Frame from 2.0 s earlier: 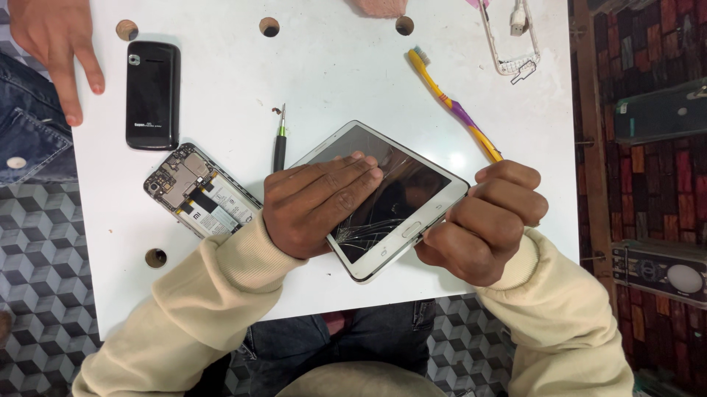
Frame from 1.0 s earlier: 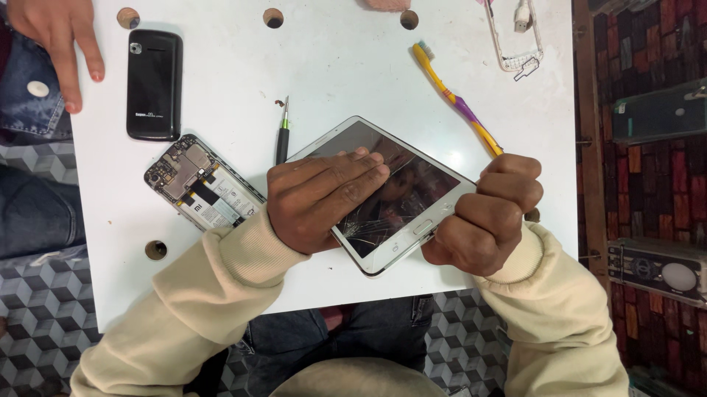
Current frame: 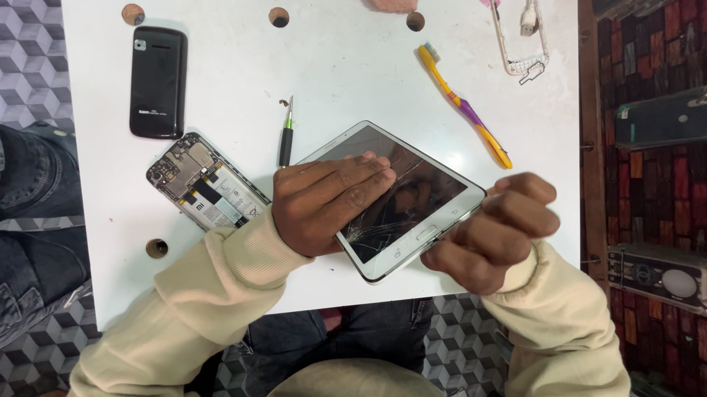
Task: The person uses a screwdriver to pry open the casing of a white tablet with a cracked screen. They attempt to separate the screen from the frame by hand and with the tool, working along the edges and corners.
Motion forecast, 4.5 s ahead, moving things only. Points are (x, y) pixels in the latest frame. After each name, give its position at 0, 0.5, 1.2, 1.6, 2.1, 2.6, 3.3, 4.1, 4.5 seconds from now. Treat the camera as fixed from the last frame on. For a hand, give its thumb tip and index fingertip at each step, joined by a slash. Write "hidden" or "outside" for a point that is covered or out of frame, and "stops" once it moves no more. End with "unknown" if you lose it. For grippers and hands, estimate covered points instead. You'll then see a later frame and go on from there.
white tablet with cracked screen: (384, 198) (380, 199) (408, 259) (428, 284) (394, 211) (373, 169) (377, 179) (371, 180) (370, 181)
green and black screwdriver: (286, 146) (286, 146) (286, 146) (282, 144) (390, 148) (638, 158) (576, 221) (551, 212) (542, 199)
left hand: (388, 204)/(390, 170) (382, 202)/(384, 170) (409, 287)/(426, 271) (419, 317)/(451, 323) (402, 229)/(408, 231) (377, 181)/(375, 143) (395, 209)/(392, 159) (398, 217)/(394, 171) (395, 207)/(394, 171)
right hand: (407, 222)/(443, 248) (438, 219)/(457, 238) (429, 124)/(415, 116) (334, 166)/(279, 149) (379, 108)/(380, 90) (635, 198)/(629, 132) (519, 239)/(548, 197) (518, 233)/(499, 208) (518, 224)/(500, 199)

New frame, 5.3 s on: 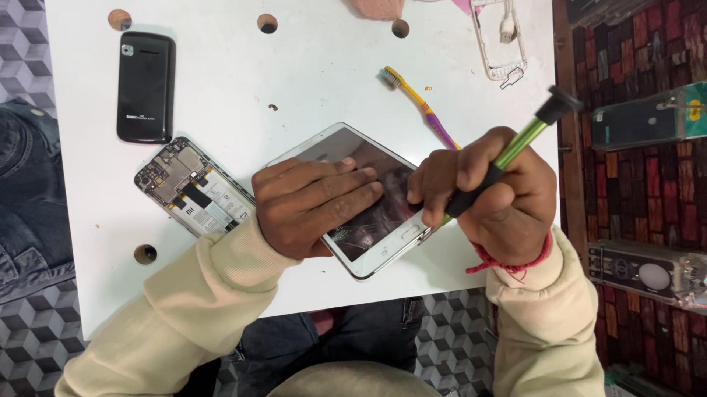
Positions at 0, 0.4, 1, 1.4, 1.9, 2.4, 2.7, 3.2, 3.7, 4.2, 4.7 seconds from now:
white tablet with cracked screen: (353, 198) (354, 200) (354, 203) (356, 200) (365, 200) (359, 202) (360, 205) (353, 212) (354, 208) (354, 218) (351, 218)
green and black screwdriver: (499, 165) (518, 179) (537, 203) (538, 203) (540, 192) (534, 236) (533, 240) (495, 234) (491, 243) (502, 213) (507, 229)
left hand: (378, 221)/(378, 184) (380, 231)/(380, 189) (382, 231)/(376, 187) (375, 215)/(375, 183) (374, 211)/(360, 165) (371, 206)/(360, 177) (373, 210)/(358, 184) (370, 266)/(353, 199) (373, 258)/(346, 204) (384, 260)/(356, 214) (379, 255)/(361, 216)
right hand: (499, 201)/(464, 190) (538, 200)/(495, 185) (500, 208)/(514, 204) (485, 203)/(517, 203) (506, 221)/(511, 185) (490, 255)/(533, 221) (492, 252)/(534, 222) (470, 248)/(502, 216) (464, 253)/(500, 224) (484, 240)/(489, 196) (498, 254)/(498, 217)

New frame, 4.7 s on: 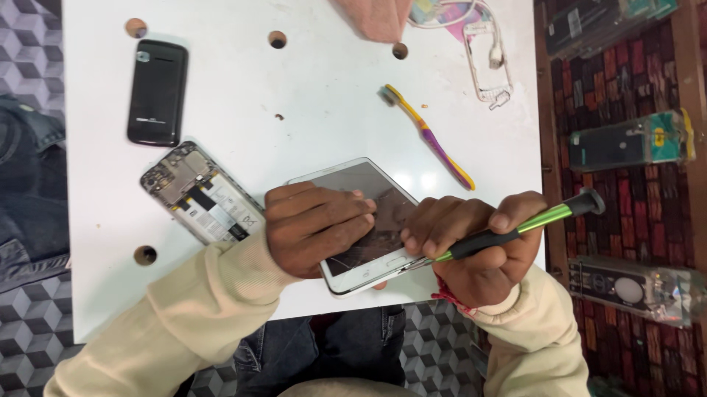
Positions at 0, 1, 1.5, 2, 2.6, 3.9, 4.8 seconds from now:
white tablet with cracked screen: (356, 224) (367, 224) (294, 234) (310, 217) (319, 211) (339, 221) (354, 265)
green and black screwdriver: (503, 234) (542, 221) (432, 208) (404, 303) (370, 342) (462, 276) (472, 307)
left hand: (381, 260)/(366, 222) (377, 272)/(361, 221) (230, 141)/(293, 178) (231, 127)/(288, 163) (246, 131)/(304, 159) (314, 151)/(310, 113) (390, 208)/(398, 174)
right hand: (494, 257)/(494, 223) (538, 249)/(522, 215) (420, 228)/(411, 210) (370, 321)/(390, 292) (341, 351)/(371, 313) (434, 292)/(458, 265) (432, 326)/(478, 295)

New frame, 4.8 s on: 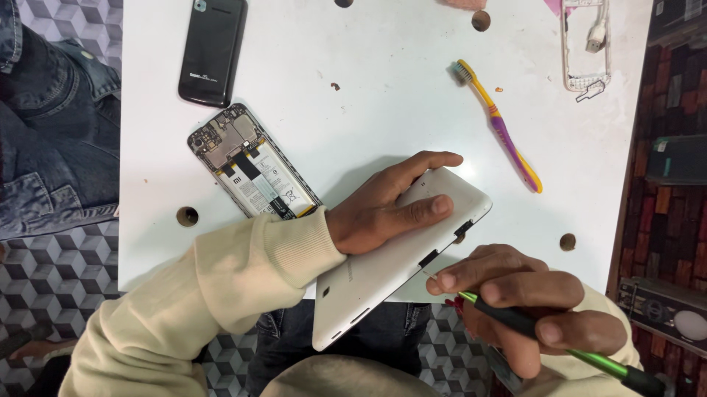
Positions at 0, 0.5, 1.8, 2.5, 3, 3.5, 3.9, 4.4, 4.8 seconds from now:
white tablet with cracked screen: (395, 256) (396, 257) (398, 248) (397, 248) (402, 244) (399, 224) (400, 226) (401, 230) (409, 229)
green and black screwdriver: (530, 329) (522, 328) (401, 346) (400, 363) (401, 361) (393, 372) (384, 375) (381, 381) (385, 344)
left hand: (449, 202)/(455, 165) (456, 211)/(451, 162) (452, 196)/(446, 159) (447, 196)/(444, 160) (448, 184)/(443, 147) (411, 135)/(425, 133) (410, 131)/(423, 129) (410, 136)/(421, 132) (410, 142)/(419, 137)
right hand: (477, 338)/(543, 317) (500, 345)/(526, 308) (406, 366)/(423, 357) (418, 379)/(422, 360) (402, 369)/(413, 380) (390, 361)/(400, 379) (399, 342)/(389, 388) (398, 352)/(391, 387) (387, 361)/(397, 366)

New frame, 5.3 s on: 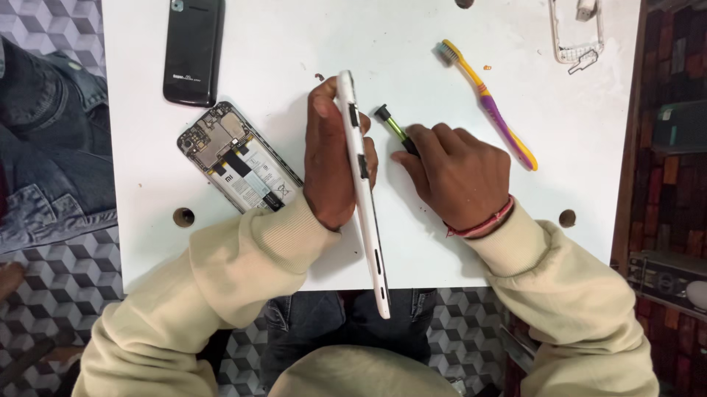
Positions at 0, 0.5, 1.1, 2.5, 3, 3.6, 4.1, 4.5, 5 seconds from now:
white tablet with cracked screen: (363, 194) (351, 186) (489, 164) (409, 245) (407, 256) (414, 237) (512, 279) (644, 288) (601, 266)
green and black screwdriver: (409, 143) (349, 202) (349, 202) (349, 202) (349, 202) (349, 202) (349, 202) (378, 223) (305, 167)
left hand: (316, 109)/(350, 87) (266, 100)/(304, 86) (373, 143)/(436, 154) (438, 213)/(442, 143) (446, 221)/(451, 159) (435, 202)/(466, 149) (423, 171)/(437, 149) (369, 219)/(381, 223) (293, 168)/(308, 161)
right hand: (397, 158)/(416, 135) (384, 269)/(424, 265) (608, 142)/(609, 110) (462, 231)/(503, 197) (465, 238)/(503, 212) (490, 209)/(492, 183) (542, 298)/(582, 281) outside/(698, 162) (692, 135)/(676, 125)

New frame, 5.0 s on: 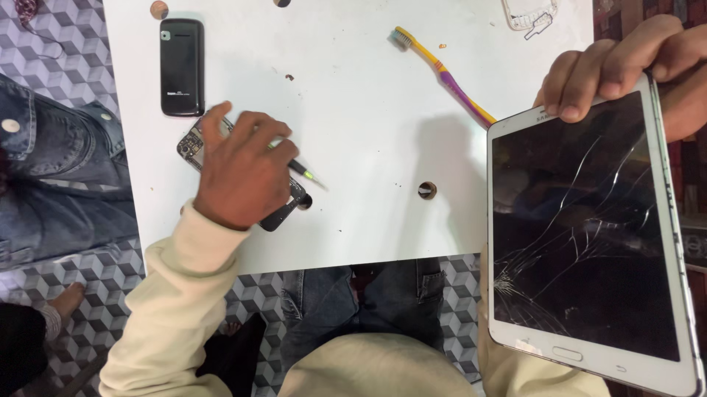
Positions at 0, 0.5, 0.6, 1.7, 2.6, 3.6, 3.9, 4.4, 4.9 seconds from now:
white tablet with cracked screen: (585, 232) (454, 294) (392, 332) (389, 195) (382, 184) (385, 191) (386, 192) (394, 194) (392, 219)
left hand: (277, 161)/(290, 154) (421, 231)/(424, 178) (400, 263)/(426, 232) (393, 122)/(411, 90) (411, 195)/(420, 92) (404, 180)/(400, 98) (401, 180)/(401, 98) (407, 171)/(400, 102) (381, 130)/(409, 132)
right hand: (663, 84)/(647, 77) (629, 128)/(515, 127) (404, 248)/(415, 238) (430, 85)/(425, 94) (430, 56)/(434, 86) (401, 52)/(420, 89) (399, 50)/(420, 89) (423, 74)/(417, 102) (415, 145)/(392, 141)

